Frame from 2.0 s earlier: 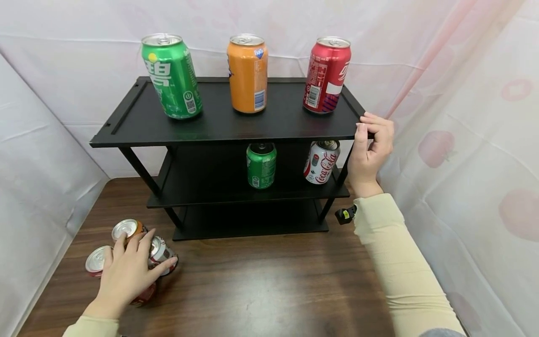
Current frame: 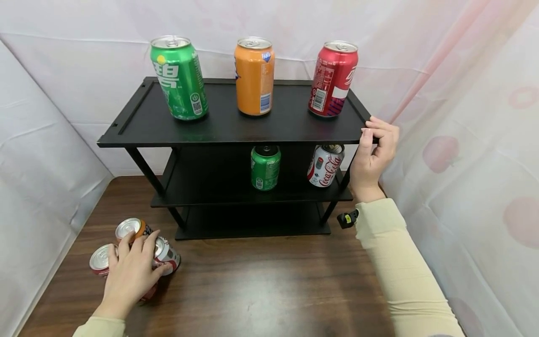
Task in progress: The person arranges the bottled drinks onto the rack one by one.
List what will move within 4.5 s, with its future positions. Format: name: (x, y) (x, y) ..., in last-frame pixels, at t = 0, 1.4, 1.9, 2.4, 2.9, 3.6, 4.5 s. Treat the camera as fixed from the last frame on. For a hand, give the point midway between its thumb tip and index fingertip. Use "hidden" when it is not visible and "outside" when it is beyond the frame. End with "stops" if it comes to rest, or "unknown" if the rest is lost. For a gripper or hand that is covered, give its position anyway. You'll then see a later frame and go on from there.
white Diet Coke can: (166, 256) (166, 255) (165, 254) (170, 238) (184, 206) (198, 182) (202, 167)
left hand: (160, 252) (161, 253) (162, 250) (168, 230) (184, 195) (201, 171) (204, 155)

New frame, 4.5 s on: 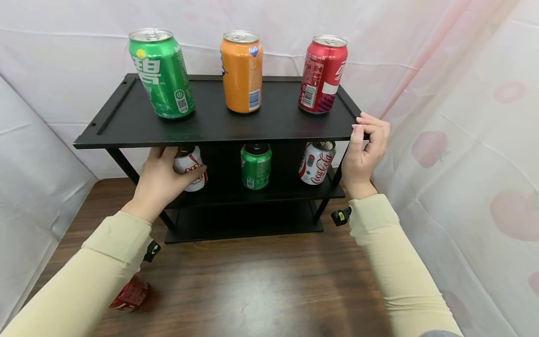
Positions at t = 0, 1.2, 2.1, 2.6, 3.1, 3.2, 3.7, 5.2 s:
left hand: (191, 154) (185, 152) (156, 178) (133, 203) (144, 240) (142, 246) (136, 265) (133, 288)

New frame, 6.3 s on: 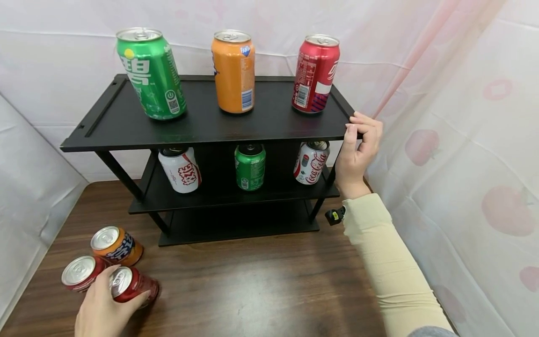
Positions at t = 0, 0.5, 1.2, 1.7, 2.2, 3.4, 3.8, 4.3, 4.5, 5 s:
red Coca-Cola can: (134, 286) (143, 276) (156, 258) (168, 245) (178, 234) (193, 215) stops
left hand: (129, 282) (139, 270) (154, 255) (166, 242) (176, 232) (193, 209) stops

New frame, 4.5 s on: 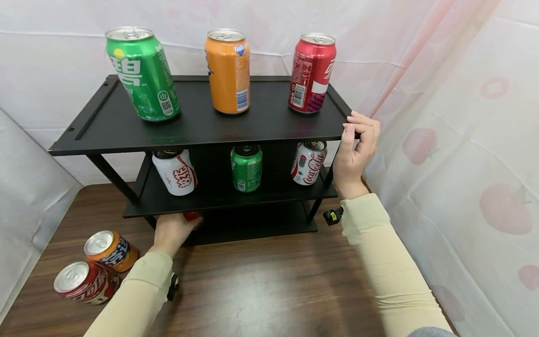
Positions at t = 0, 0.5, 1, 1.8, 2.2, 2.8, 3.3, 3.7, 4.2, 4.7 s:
orange Fanta can: (111, 252) (111, 252) (111, 252) (111, 252) (111, 252) (111, 252) (111, 252) (111, 252) (111, 252) (124, 247)
left hand: (188, 209) (188, 208) (188, 208) (182, 211) (173, 215) (159, 225) (135, 228) (118, 227) (112, 230) (113, 234)

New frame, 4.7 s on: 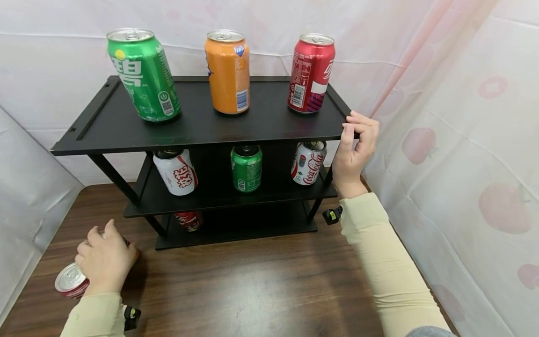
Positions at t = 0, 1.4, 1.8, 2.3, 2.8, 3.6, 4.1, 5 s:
orange Fanta can: (125, 246) (129, 249) (140, 245) (154, 245) (178, 245) (195, 242) (205, 241) (217, 233)
left hand: (114, 234) (121, 246) (130, 248) (150, 243) (177, 240) (197, 242) (207, 239) (215, 231)

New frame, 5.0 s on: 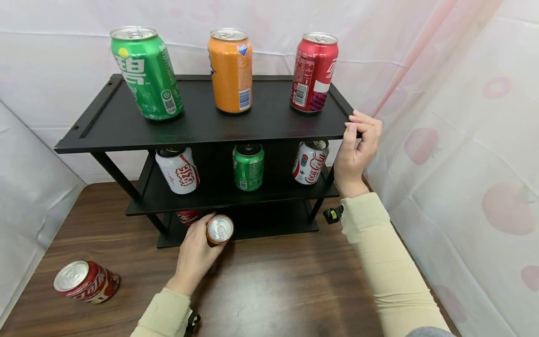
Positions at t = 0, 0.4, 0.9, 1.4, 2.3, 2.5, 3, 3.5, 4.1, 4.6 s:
orange Fanta can: (219, 231) (224, 228) (232, 222) (237, 219) (246, 215) stops
left hand: (217, 230) (222, 226) (228, 223) (233, 221) (243, 213) (243, 211) (242, 209) stops

